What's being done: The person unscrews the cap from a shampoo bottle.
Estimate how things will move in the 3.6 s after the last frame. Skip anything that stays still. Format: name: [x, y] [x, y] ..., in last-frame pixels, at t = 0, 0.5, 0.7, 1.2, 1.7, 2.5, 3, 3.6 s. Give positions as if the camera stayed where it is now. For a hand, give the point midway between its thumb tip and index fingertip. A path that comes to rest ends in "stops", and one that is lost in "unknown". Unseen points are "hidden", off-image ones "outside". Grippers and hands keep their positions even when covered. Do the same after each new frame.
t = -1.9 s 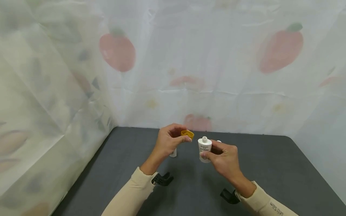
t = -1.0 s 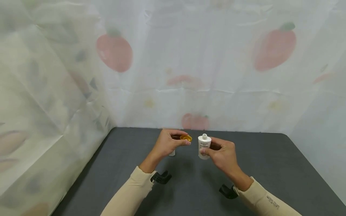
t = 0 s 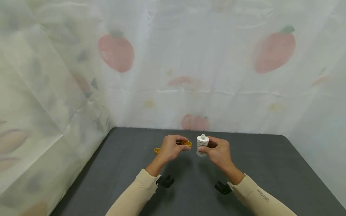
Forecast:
orange oval cap: [187, 144] [188, 145] [188, 146] [189, 146] [190, 148] [190, 151] [189, 153] [189, 154]
left hand: [186, 145] [186, 146] [186, 146] [188, 146] [188, 148] [188, 152] [187, 153] [186, 155]

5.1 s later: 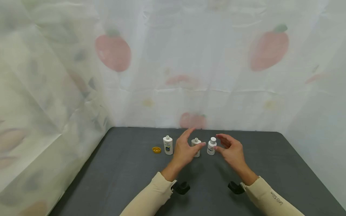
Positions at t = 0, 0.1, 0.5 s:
left hand: [197, 135] [200, 135] [217, 140]

